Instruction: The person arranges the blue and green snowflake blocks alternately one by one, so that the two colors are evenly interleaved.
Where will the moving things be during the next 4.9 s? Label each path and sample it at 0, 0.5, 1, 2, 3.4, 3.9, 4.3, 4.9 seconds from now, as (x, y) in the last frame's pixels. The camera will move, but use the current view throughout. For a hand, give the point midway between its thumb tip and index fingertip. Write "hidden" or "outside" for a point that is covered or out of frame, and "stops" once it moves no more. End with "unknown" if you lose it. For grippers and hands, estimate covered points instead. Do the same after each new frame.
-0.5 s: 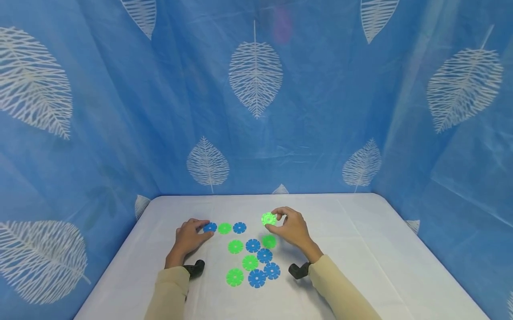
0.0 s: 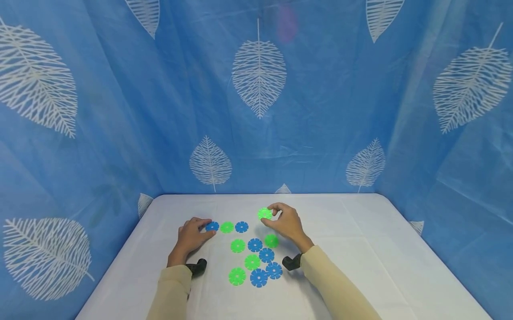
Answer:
green snowflake block: (265, 213) (259, 216) (257, 223) (257, 228) stops
right hand: (266, 216) (260, 217) (258, 225) (258, 230) (266, 222) (274, 222) (277, 225) (284, 241)

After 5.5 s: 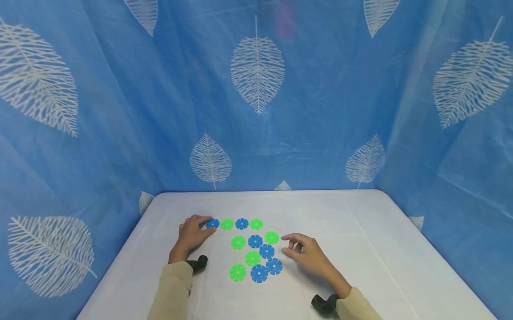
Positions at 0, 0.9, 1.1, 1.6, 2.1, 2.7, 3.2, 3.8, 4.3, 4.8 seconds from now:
right hand: (283, 246) (277, 264) (276, 265) (276, 267) (276, 268) (276, 267) (276, 267) (275, 269) (276, 269) (276, 261)

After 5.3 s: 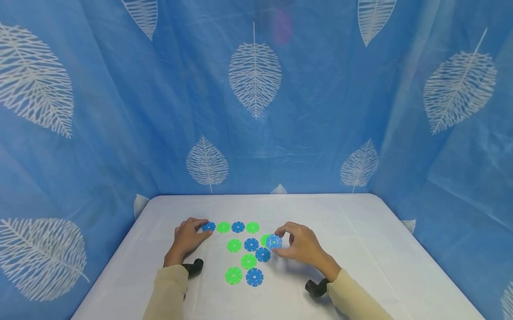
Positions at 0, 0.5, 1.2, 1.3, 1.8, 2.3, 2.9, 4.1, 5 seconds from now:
blue snowflake block: (274, 242) (273, 221) (270, 217) (270, 217) (267, 218) (267, 222) (267, 225) stops
right hand: (277, 245) (275, 225) (272, 219) (272, 219) (268, 220) (268, 224) (269, 227) (268, 228) (275, 224)

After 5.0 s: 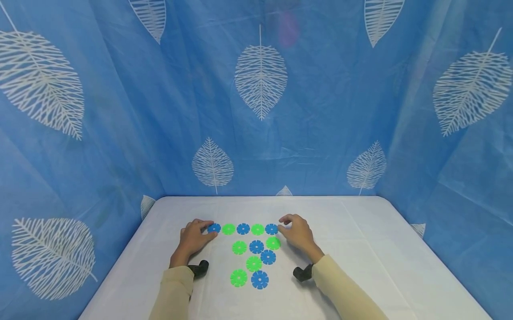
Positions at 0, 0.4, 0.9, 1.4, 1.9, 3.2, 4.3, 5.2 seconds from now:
green snowflake block: (273, 243) (273, 243) (273, 243) (273, 243) (273, 243) (273, 243) (279, 229) (288, 222)
right hand: (281, 225) (279, 231) (278, 240) (277, 245) (277, 246) (278, 247) (285, 233) (293, 225)

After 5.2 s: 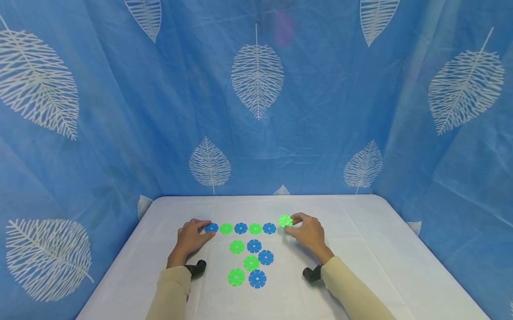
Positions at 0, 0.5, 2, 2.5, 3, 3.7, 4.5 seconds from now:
right hand: (290, 224) (288, 226) (289, 228) (290, 226) (291, 217) (284, 223) (274, 244)

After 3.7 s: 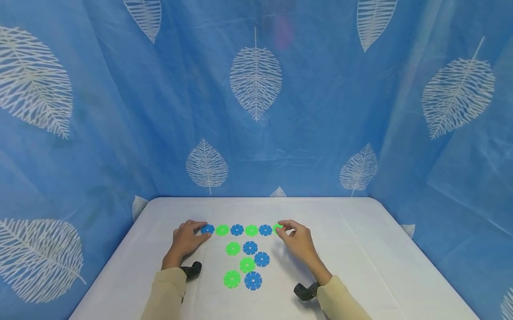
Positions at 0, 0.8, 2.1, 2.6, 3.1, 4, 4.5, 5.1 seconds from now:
blue snowflake block: (261, 259) (261, 259) (263, 258) (262, 258) (262, 258) (266, 257) (269, 245) (285, 231)
right hand: (279, 227) (269, 248) (263, 260) (263, 261) (262, 261) (266, 260) (271, 249) (287, 234)

